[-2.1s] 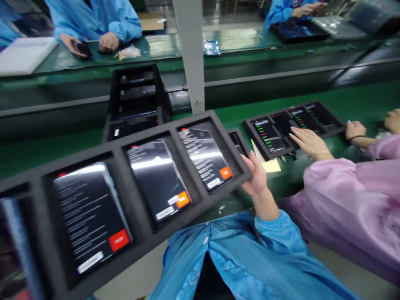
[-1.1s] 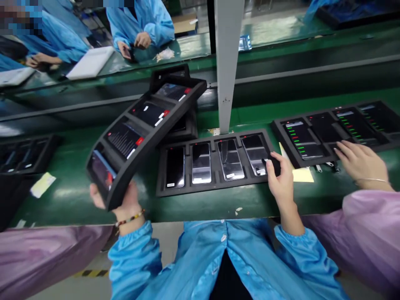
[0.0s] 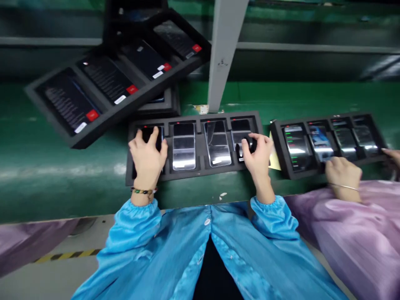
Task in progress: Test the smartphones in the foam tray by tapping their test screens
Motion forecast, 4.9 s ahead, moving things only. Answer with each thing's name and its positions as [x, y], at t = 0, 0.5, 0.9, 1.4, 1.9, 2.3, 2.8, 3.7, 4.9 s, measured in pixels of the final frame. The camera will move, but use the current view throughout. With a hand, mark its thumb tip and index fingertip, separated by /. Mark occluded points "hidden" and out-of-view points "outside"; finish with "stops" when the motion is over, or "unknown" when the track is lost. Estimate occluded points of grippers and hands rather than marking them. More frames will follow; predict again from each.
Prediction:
left hand: [167, 141]/[157, 128] [163, 158]/[156, 143] [193, 155]/[188, 138] [191, 155]/[187, 138] [146, 164]/[144, 155] [142, 171]/[143, 163] [191, 163]/[188, 145] [160, 167]/[154, 151] [187, 175]/[185, 158]
right hand: [244, 142]/[250, 137] [245, 155]/[249, 152] [214, 163]/[217, 155] [212, 167]/[218, 160] [251, 161]/[253, 153] [248, 160]/[247, 150] [231, 156]/[243, 141] [202, 164]/[205, 146] [215, 182]/[208, 172]

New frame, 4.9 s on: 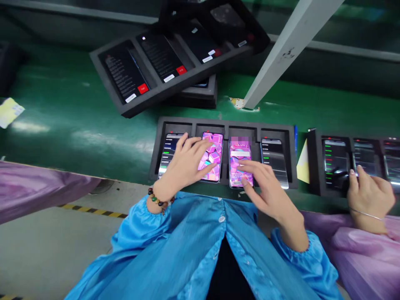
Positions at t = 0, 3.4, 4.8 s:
left hand: [213, 164]/[214, 147] [344, 89]/[337, 98] [217, 171]/[226, 160]
right hand: [243, 177]/[237, 166] [380, 186]/[339, 162] [306, 174]/[296, 160]

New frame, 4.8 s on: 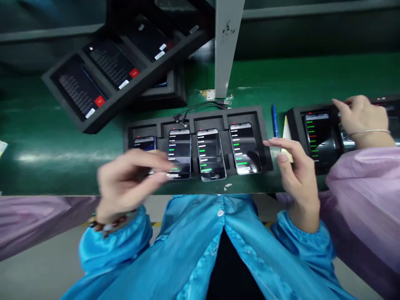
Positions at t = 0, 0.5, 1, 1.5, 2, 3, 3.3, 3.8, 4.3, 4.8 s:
left hand: [164, 175]/[169, 162] [80, 175]/[79, 172] [133, 163]/[133, 156] [131, 168]/[138, 163] [124, 169]/[131, 164] [123, 162]/[133, 158] unknown
right hand: [275, 158]/[265, 145] [261, 161]/[249, 158] [223, 162]/[215, 155] [182, 179]/[177, 169] [244, 155]/[234, 148] [257, 161]/[247, 157] [255, 165]/[246, 164] [254, 159]/[246, 155] [258, 154]/[248, 147] [258, 160]/[249, 158]

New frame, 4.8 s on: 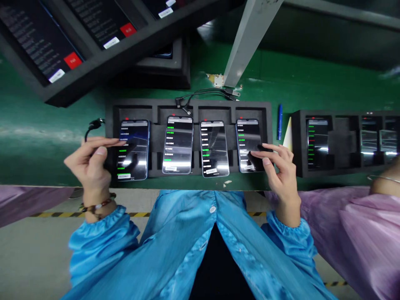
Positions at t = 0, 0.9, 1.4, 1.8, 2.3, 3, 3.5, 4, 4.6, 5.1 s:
short black USB adapter cable: [88, 131] [86, 132] [81, 140] [79, 139] [66, 146] [70, 149] [67, 149] outside [240, 203] [247, 191]
left hand: [109, 148]/[116, 140] [107, 148]/[117, 142] [109, 152]/[118, 149] [109, 152]/[120, 148] [91, 159]/[112, 151] [94, 165]/[119, 157] [90, 164]/[118, 153] [78, 235]/[91, 203] [223, 216]/[231, 214] [252, 219]/[257, 217]
right hand: [264, 160]/[254, 156] [237, 162]/[226, 156] [186, 165]/[176, 162] [183, 158]/[172, 152] [188, 155]/[177, 145] [194, 155]/[182, 146] [197, 154]/[185, 146] [159, 177]/[151, 175] [257, 183]/[240, 175] [260, 219]/[258, 196]

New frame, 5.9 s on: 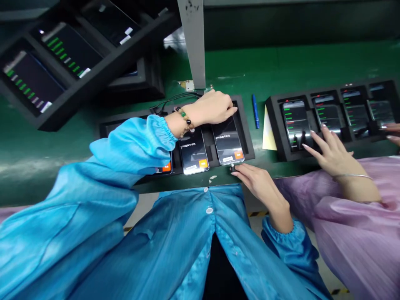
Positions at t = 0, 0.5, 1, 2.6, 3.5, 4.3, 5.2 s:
short black USB adapter cable: [181, 96] [181, 96] hidden [221, 182] [208, 177] [209, 179] [208, 180]
short black USB adapter cable: [166, 103] [166, 103] [166, 103] [166, 103] [166, 103] hidden [179, 130]
right hand: [233, 174]/[231, 175] [235, 172]/[234, 175] [246, 172]/[249, 163] [208, 187]/[201, 182] [203, 182]/[202, 180] [211, 183]/[207, 178] [173, 137]/[174, 135]

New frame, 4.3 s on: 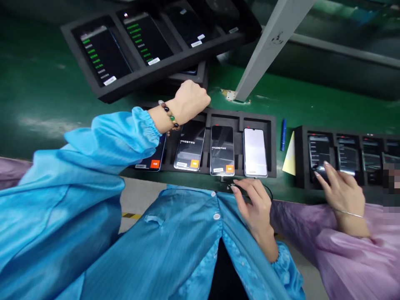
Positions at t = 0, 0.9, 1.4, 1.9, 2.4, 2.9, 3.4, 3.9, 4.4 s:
short black USB adapter cable: hidden [214, 132] [220, 115] [239, 182] [200, 182] [201, 175] [199, 176] [193, 173] hidden
left hand: [211, 102]/[200, 111] [169, 153]/[175, 152] [185, 147]/[188, 141] [175, 211]/[180, 206] [177, 153]/[181, 147] [198, 124]/[196, 124] [198, 125]/[196, 125] [199, 128]/[195, 123] [221, 188]/[229, 176]
right hand: [235, 189]/[233, 184] [219, 139]/[217, 137] [215, 124]/[220, 129] [199, 198]/[213, 193] [186, 192]/[184, 189] [188, 182]/[188, 178] [188, 180]/[188, 181] [186, 182]/[189, 180] [267, 188]/[269, 179]

